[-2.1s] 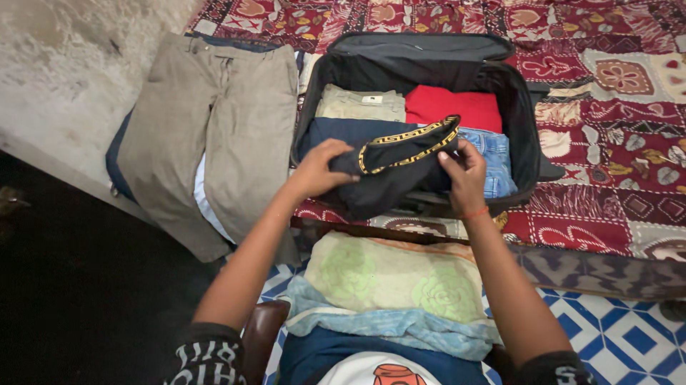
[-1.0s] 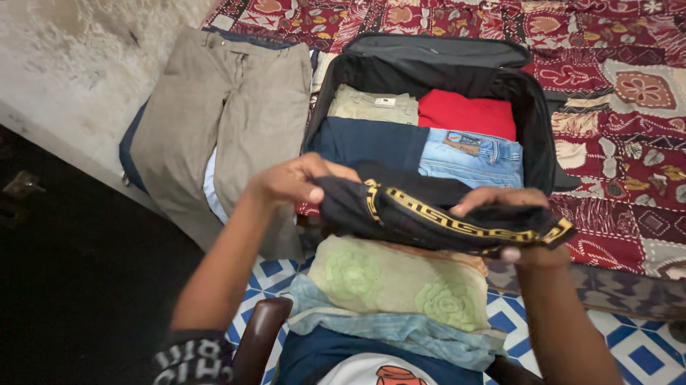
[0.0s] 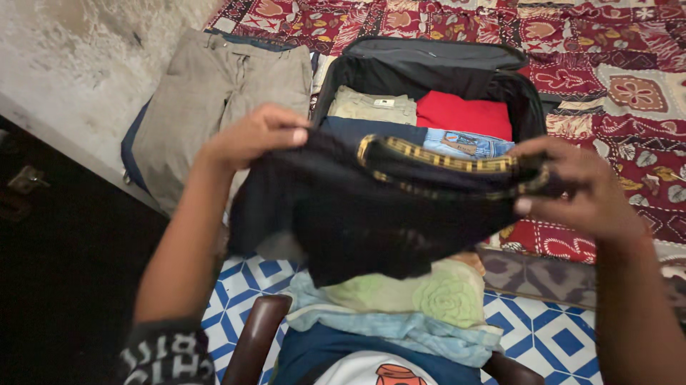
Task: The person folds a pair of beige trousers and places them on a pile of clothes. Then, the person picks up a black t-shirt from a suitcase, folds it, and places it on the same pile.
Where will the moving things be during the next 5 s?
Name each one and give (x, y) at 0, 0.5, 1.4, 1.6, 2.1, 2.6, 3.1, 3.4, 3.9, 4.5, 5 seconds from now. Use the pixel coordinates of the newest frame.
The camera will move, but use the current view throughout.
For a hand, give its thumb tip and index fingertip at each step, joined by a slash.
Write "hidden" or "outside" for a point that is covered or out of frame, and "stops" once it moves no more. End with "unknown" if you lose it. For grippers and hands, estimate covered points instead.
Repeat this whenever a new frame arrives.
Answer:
black t-shirt with gold collar: (381, 209) (411, 181) (431, 165) (431, 145) (428, 170) (428, 170) (425, 164) (425, 169) (424, 175) (420, 180) (419, 198)
left hand: (303, 141)/(315, 141) (302, 122)/(308, 116) (247, 75)/(258, 70) (267, 22)/(277, 21) (338, 75)/(332, 73) (340, 79)/(330, 82) (334, 87)/(322, 74) (310, 151)/(310, 146) (320, 179)/(322, 188) (335, 234)/(339, 224) (347, 264)/(347, 253)
right hand: (529, 210)/(523, 191) (542, 180)/(533, 166) (616, 102)/(617, 97) (615, 76)/(614, 76) (537, 80)/(544, 79) (520, 99)/(531, 100) (529, 107)/(535, 101) (577, 198)/(579, 198) (485, 224)/(487, 218) (482, 265)/(479, 253) (468, 291)/(468, 283)

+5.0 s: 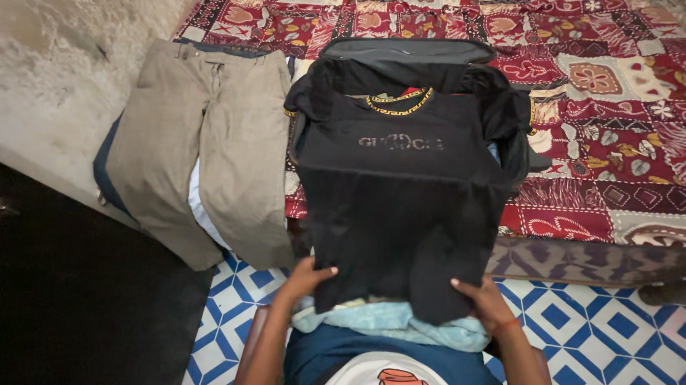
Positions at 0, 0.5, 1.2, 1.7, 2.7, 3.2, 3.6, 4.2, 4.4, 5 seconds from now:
black t-shirt with gold collar: (400, 198) (400, 204) (400, 199) (400, 199) (400, 199) (401, 208) (407, 212) (405, 207) (404, 208) (394, 213)
pale green and blue towel: (386, 319) (386, 319) (392, 318) (396, 328) (377, 303) stops
left hand: (336, 270)/(335, 259) (306, 281)/(306, 261) (315, 342)/(323, 309) (305, 373)/(308, 363) (327, 256)/(335, 252) (358, 118)/(362, 113) (359, 118)/(361, 107) (354, 118)/(353, 110) (356, 115)/(353, 107) (309, 138)/(308, 136)
right hand: (455, 283)/(454, 275) (481, 294)/(487, 289) (462, 347)/(462, 324) (477, 366)/(468, 340) (480, 246)/(482, 240) (445, 120)/(449, 114) (450, 123)/(460, 105) (453, 105)/(461, 103) (440, 108)/(448, 106) (417, 122)/(418, 125)

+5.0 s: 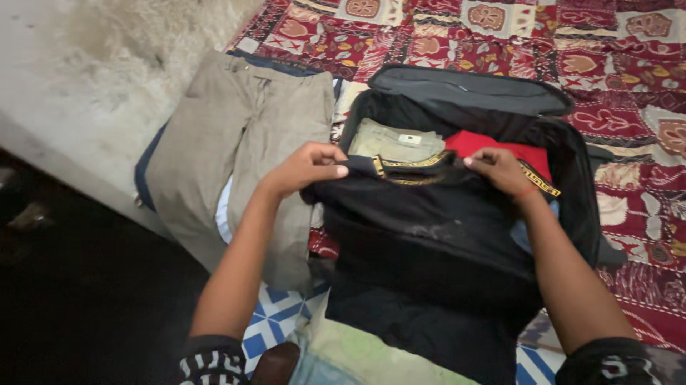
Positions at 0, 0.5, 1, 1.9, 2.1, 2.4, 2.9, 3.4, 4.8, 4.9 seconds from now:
black t-shirt with gold collar: (427, 262) (398, 265) (339, 246) (122, 267) (130, 266) (220, 236) (244, 188) (252, 208) (266, 185) (270, 184)
left hand: (345, 177)/(344, 172) (274, 197)/(278, 193) (210, 197)/(217, 200) outside/(5, 225) (5, 244)/(33, 246) (77, 199)/(93, 186) (126, 114)/(125, 99) (189, 132)/(195, 123) (202, 83)/(203, 94) (202, 82)/(204, 89)
right hand: (467, 163)/(468, 166) (446, 194)/(454, 176) (431, 146)/(422, 148) (247, 348)/(257, 344) (261, 278)/(269, 284) (291, 184)/(283, 185) (313, 137)/(311, 139) (318, 152)/(322, 150) (327, 104)/(333, 104) (331, 100)/(337, 99)

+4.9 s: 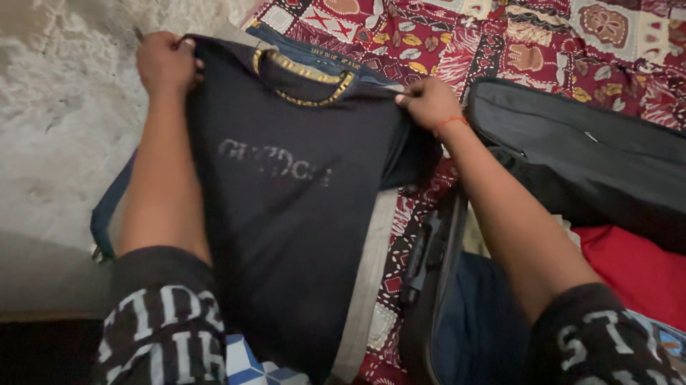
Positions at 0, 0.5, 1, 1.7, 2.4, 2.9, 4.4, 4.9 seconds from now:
black t-shirt with gold collar: (287, 209) (295, 202) (287, 205) (292, 199) (283, 203) (250, 194) (256, 200) (248, 191)
left hand: (190, 41)/(193, 53) (237, 58)/(229, 41) (175, 84)/(157, 91) (189, 54)/(181, 13) (256, 72)/(260, 51) (330, 77)/(333, 74) (379, 150)/(380, 119) (429, 159)/(429, 117)
right hand: (399, 101)/(406, 99) (404, 86)/(411, 80) (400, 98)/(415, 95) (410, 105)/(408, 100) (413, 116)/(398, 105) (414, 113)/(404, 102) (426, 96)/(434, 78) (398, 310)/(392, 296)

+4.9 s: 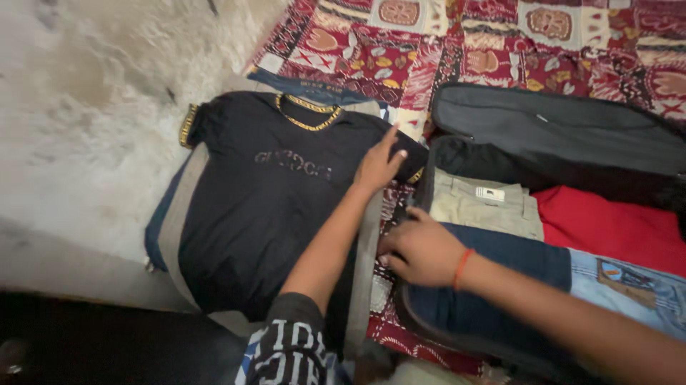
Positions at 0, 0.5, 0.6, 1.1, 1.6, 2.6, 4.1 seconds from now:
black t-shirt with gold collar: (273, 203) (272, 218) (275, 226) (276, 231) (295, 224) (278, 211) (284, 232)
left hand: (405, 159)/(400, 129) (350, 278)/(341, 250) (348, 302)/(337, 273) (331, 320)/(326, 315) (223, 269)/(216, 266) (198, 270)/(184, 261) (342, 321)/(343, 302)
right hand: (390, 261)/(386, 254) (376, 272)/(369, 266) (350, 310)/(349, 297) (345, 321)/(347, 310) (347, 332)/(353, 334) (329, 351)/(337, 356) outside

